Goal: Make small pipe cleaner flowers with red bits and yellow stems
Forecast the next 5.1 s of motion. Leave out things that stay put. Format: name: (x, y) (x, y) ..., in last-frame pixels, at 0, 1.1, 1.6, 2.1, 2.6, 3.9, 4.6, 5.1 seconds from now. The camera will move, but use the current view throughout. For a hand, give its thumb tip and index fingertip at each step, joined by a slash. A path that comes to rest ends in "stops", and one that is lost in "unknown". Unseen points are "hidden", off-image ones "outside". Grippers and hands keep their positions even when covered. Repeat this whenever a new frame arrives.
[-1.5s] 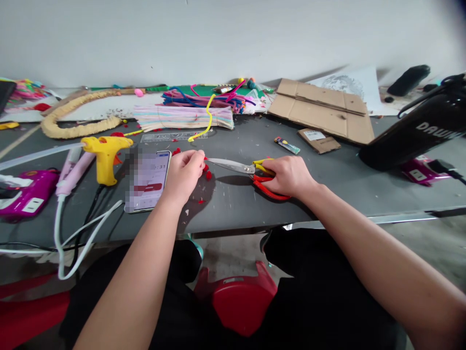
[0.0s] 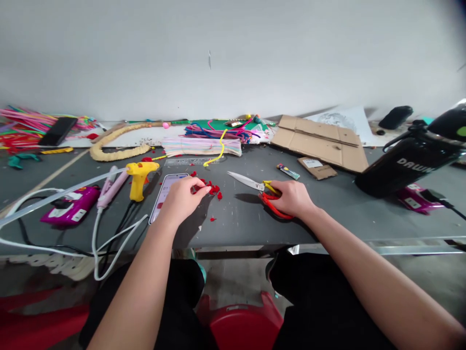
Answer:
scissors with red and yellow handles: (263, 188) (261, 187) (261, 187) (258, 184) (261, 191) (268, 200) (262, 197) (259, 197)
left hand: (209, 187)/(203, 193) (194, 175)/(192, 176) (190, 169)/(189, 164) (196, 173)/(198, 174) (210, 183)/(211, 179) (218, 189)/(220, 191) (218, 186)/(217, 193) (218, 186)/(216, 193)
right hand: (264, 195)/(275, 197) (261, 195)/(274, 197) (260, 195)/(274, 197) (255, 192)/(271, 197) (261, 199)/(273, 202) (268, 210)/(283, 209) (266, 206)/(278, 203) (262, 206)/(274, 201)

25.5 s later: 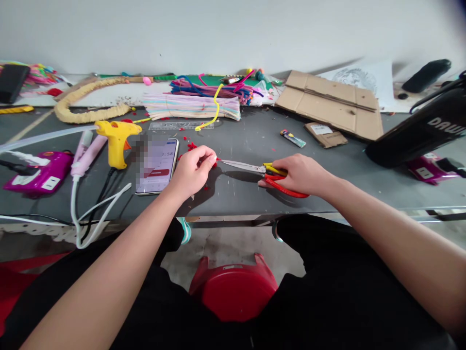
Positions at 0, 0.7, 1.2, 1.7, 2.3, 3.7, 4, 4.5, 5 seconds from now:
left hand: (216, 158)/(215, 163) (215, 158)/(215, 163) (216, 159)/(215, 163) (215, 158)/(214, 163) (213, 155)/(211, 163) (215, 156)/(210, 168) stops

